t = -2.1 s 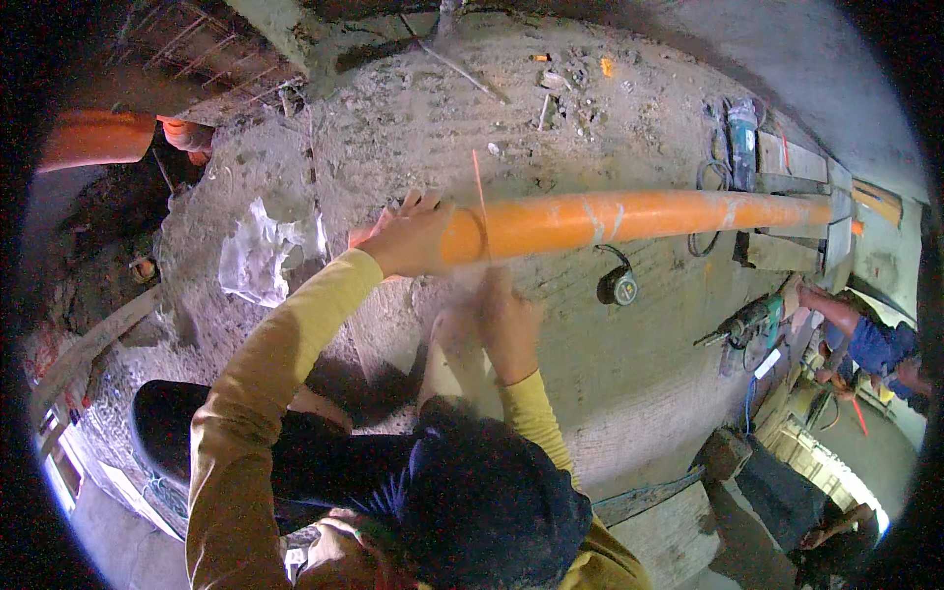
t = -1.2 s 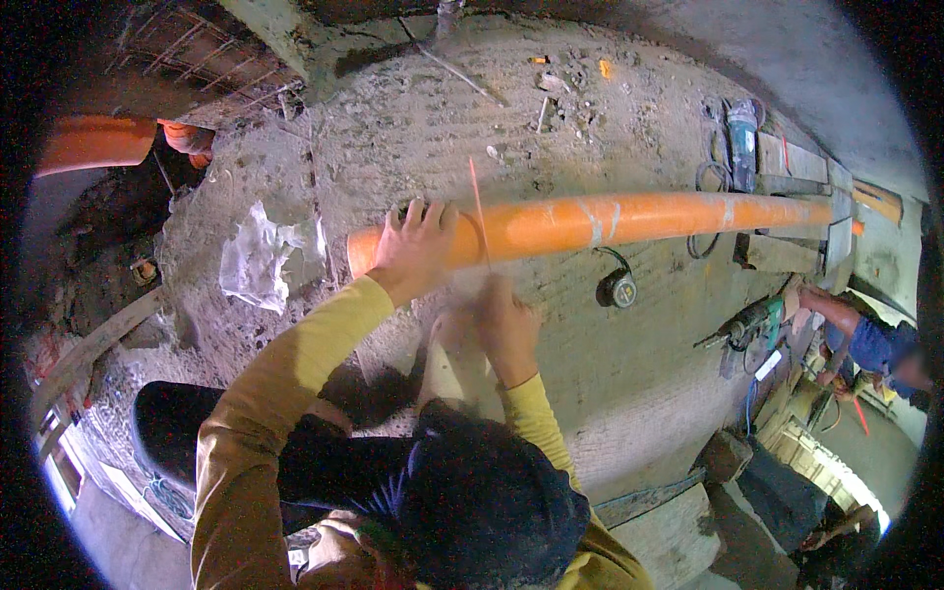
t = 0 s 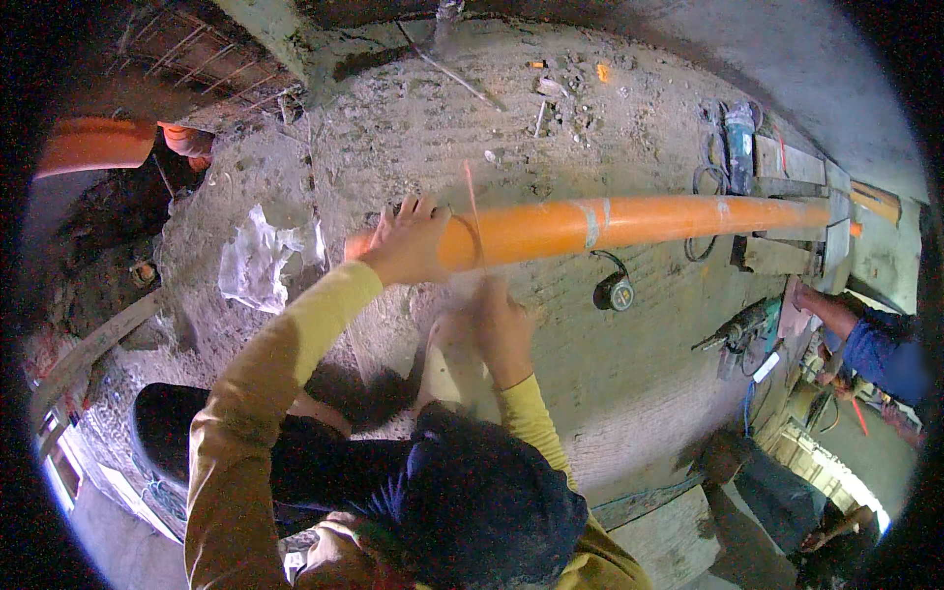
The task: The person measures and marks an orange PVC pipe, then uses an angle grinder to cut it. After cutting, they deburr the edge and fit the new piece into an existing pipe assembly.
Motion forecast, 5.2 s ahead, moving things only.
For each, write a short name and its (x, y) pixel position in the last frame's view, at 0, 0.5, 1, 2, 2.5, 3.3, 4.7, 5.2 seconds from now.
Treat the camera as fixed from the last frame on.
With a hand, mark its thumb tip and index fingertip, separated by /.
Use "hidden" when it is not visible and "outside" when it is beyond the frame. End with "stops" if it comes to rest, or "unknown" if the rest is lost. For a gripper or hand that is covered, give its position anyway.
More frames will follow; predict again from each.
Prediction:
orange hacksaw blade: (478, 232) (478, 224) (479, 231) (564, 291) (495, 247) (485, 258) stops
left hand: (440, 272)/(442, 208) (441, 273)/(443, 216) (441, 281)/(442, 214) (427, 283)/(440, 214) (430, 277)/(441, 211) (426, 269)/(437, 214) (423, 282)/(422, 213) (428, 281)/(426, 213)
right hand: (474, 300)/(482, 286) (480, 297)/(484, 285) (481, 299)/(486, 285) (557, 321)/(547, 319) (499, 317)/(504, 304) (494, 321)/(501, 323) (490, 321)/(495, 320) (488, 328)/(495, 325)

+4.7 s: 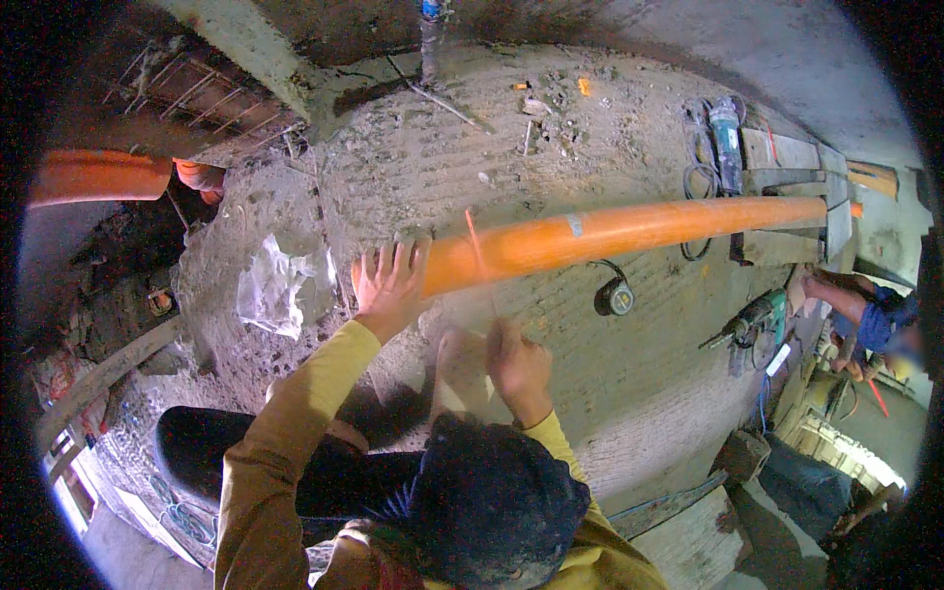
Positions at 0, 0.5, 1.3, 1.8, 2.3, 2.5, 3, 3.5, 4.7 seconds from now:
long orange PVC pipe: (602, 232) (601, 233) (596, 232) (596, 231) (606, 224) (618, 228) (612, 219) (606, 219) (621, 227)
orange hacksaw blade: (484, 274) (483, 275) (480, 259) (480, 263) (542, 251) (585, 283) (573, 331) (560, 325) (603, 324)
left hand: (430, 301)/(424, 235) (434, 299)/(428, 235) (431, 299)/(427, 237) (431, 300)/(426, 236) (426, 294)/(433, 260) (422, 289)/(433, 231) (415, 284)/(427, 224) (414, 279)/(427, 222) (432, 289)/(438, 227)
right hand: (495, 333)/(499, 331) (493, 340)/(499, 336) (482, 323)/(491, 319) (485, 328)/(488, 322) (535, 302)/(536, 300) (567, 323)/(563, 322) (560, 368)/(555, 372) (556, 358)/(554, 360) (587, 359)/(586, 359)

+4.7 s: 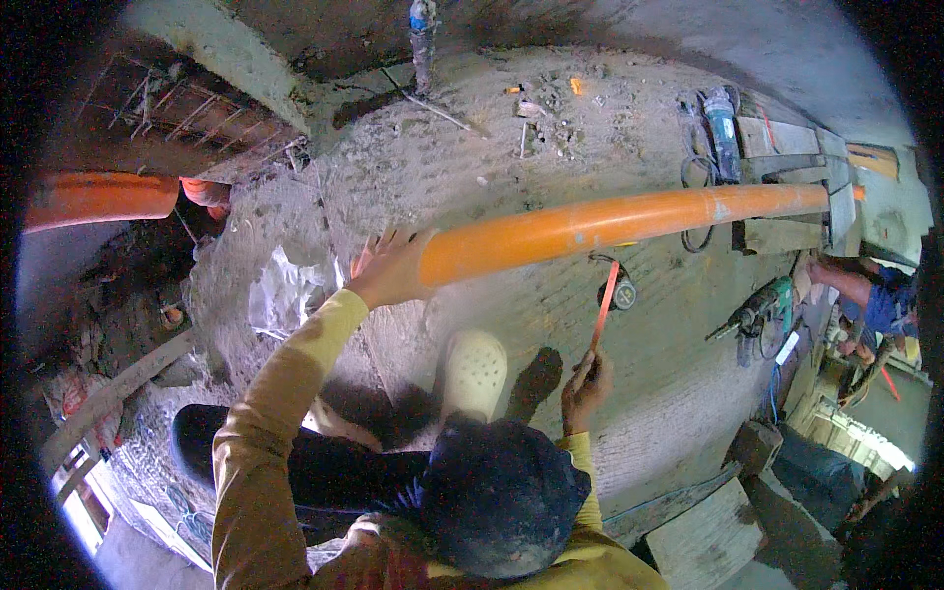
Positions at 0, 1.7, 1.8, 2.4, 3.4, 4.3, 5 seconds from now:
long orange PVC pipe: (612, 220) (613, 172) (613, 172) (618, 176) (637, 209) (608, 141) (603, 126)
orange hacksaw blade: (602, 317) (531, 115) stops
left hand: (431, 293)/(434, 232) (364, 254)/(361, 205) (354, 252)/(350, 203) (380, 274)/(387, 199) (436, 304)/(448, 249) (393, 236)/(393, 193) (392, 167)/(387, 128)
right hand: (588, 352)/(588, 352) (702, 183)/(720, 180) (706, 186)/(724, 183) (669, 183)/(683, 172) (619, 331)/(642, 314) (751, 370)/(763, 373) (746, 362)/(752, 367)

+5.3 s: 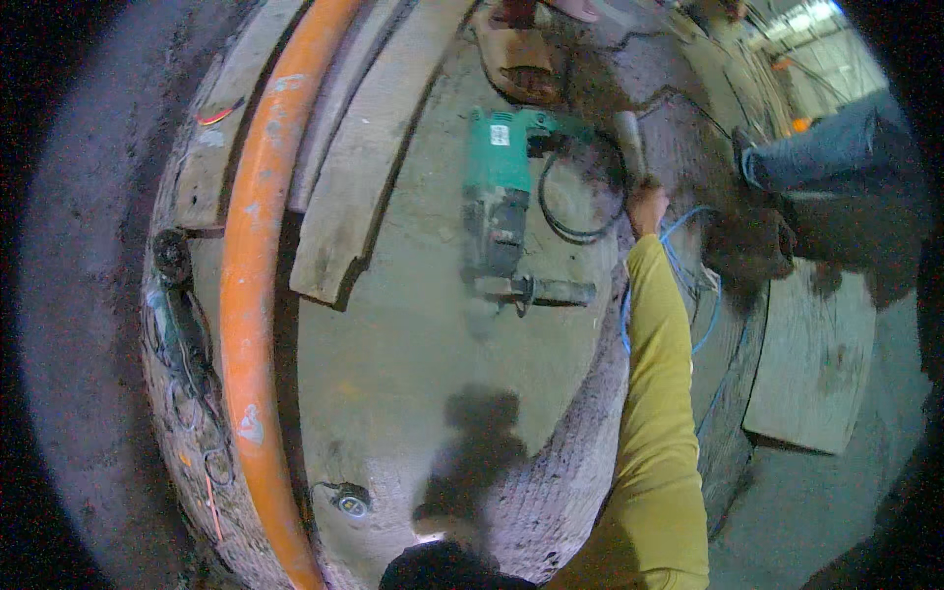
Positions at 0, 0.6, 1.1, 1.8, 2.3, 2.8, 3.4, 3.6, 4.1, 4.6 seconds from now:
long orange PVC pipe: (249, 295) (248, 275) (317, 334) stops
white power strip with blue cord: (631, 150) (694, 269) (702, 276) (675, 257) (698, 313) (679, 290) (399, 544) (382, 576) (385, 561) (373, 555)
left hand: (247, 577)/(227, 569) (275, 535)/(250, 512) (255, 572)/(231, 559) (263, 578)/(237, 561) (289, 579)/(254, 564) (308, 583)/(275, 570) outside outside outside outside
right hand: (628, 180)/(640, 184) (691, 285)/(683, 297) (678, 286)/(685, 291) (651, 259)/(664, 235) (687, 279)/(703, 252) (660, 264)/(664, 251) (404, 532)/(403, 507) (384, 564)/(371, 541) (387, 546)/(376, 524) (385, 549)/(364, 537)

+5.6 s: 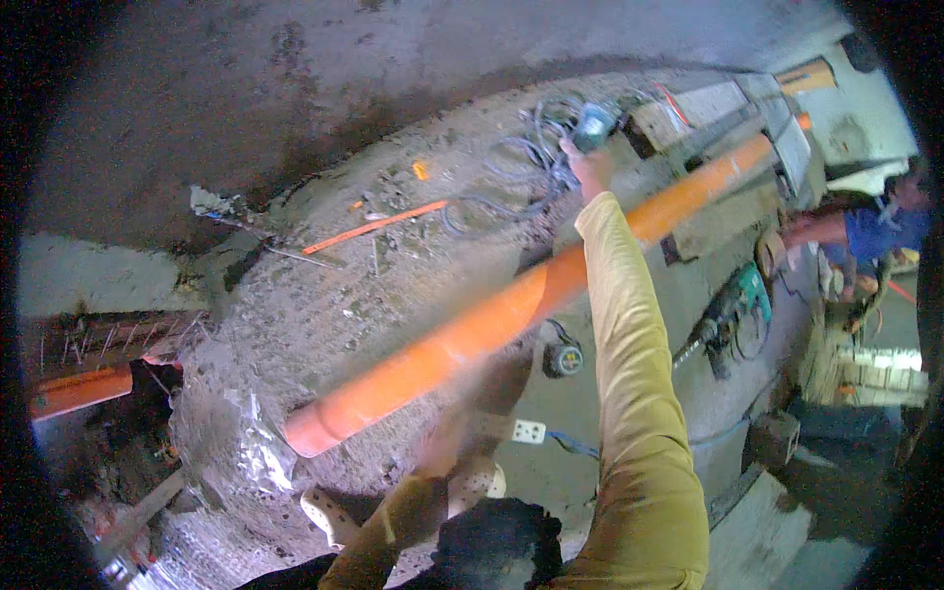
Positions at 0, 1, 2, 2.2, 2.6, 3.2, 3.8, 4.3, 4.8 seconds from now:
teal angle grinder with cord: (594, 130) (293, 350) (285, 334) stops
left hand: (463, 438)/(459, 414) (460, 438)/(443, 400) (428, 438)/(415, 410) (426, 437)/(412, 411) (448, 413)/(436, 377) (480, 314)/(477, 289) (450, 290)/(442, 275) (464, 291)/(461, 270) (461, 350)/(457, 313)
right hand: (547, 141)/(568, 144) (364, 284)/(301, 297) (544, 186)/(555, 191) (530, 177)/(536, 184) (610, 114)/(581, 112) (602, 204)/(576, 224) (808, 329)/(792, 261) (541, 428)/(547, 412) (538, 420)/(543, 411)

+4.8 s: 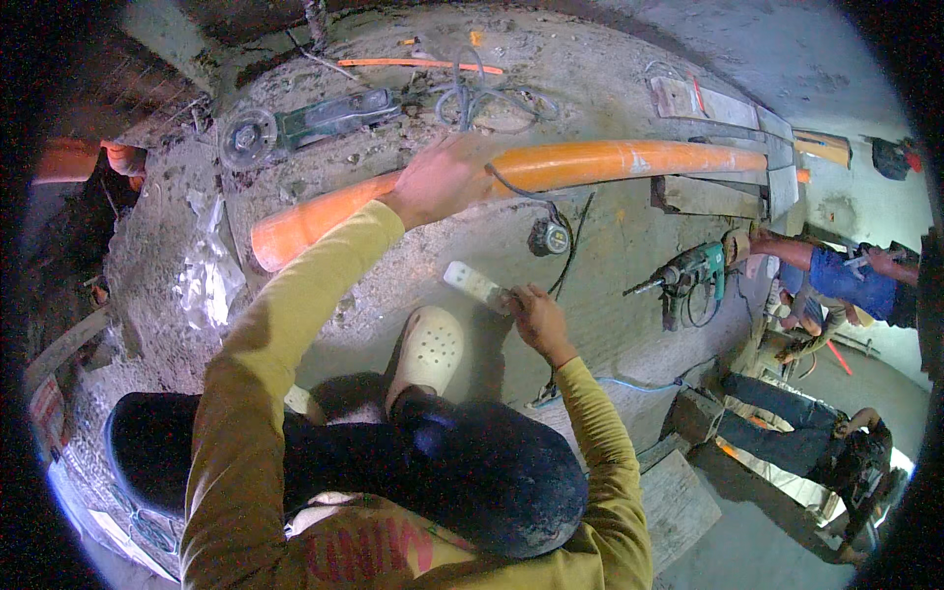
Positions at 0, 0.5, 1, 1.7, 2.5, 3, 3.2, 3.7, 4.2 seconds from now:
teal angle grinder with cord: (313, 122) (313, 122) (313, 122) (262, 150) (239, 193) (311, 137) (316, 137) (308, 134) (308, 134)
left hand: (488, 183)/(497, 149) (491, 193)/(494, 155) (386, 154)/(377, 142) (289, 168)/(296, 153) (223, 189)/(251, 158) (276, 137)/(297, 128) (281, 140)/(308, 141) (448, 293)/(445, 284) (459, 301)/(478, 275)
right hand: (512, 303)/(516, 297) (488, 311)/(490, 301) (452, 180)/(460, 154) (321, 179)/(315, 130) (330, 229)/(333, 168) (349, 135)/(339, 111) (352, 128)/(332, 112) (560, 216)/(562, 208) (485, 303)/(495, 310)

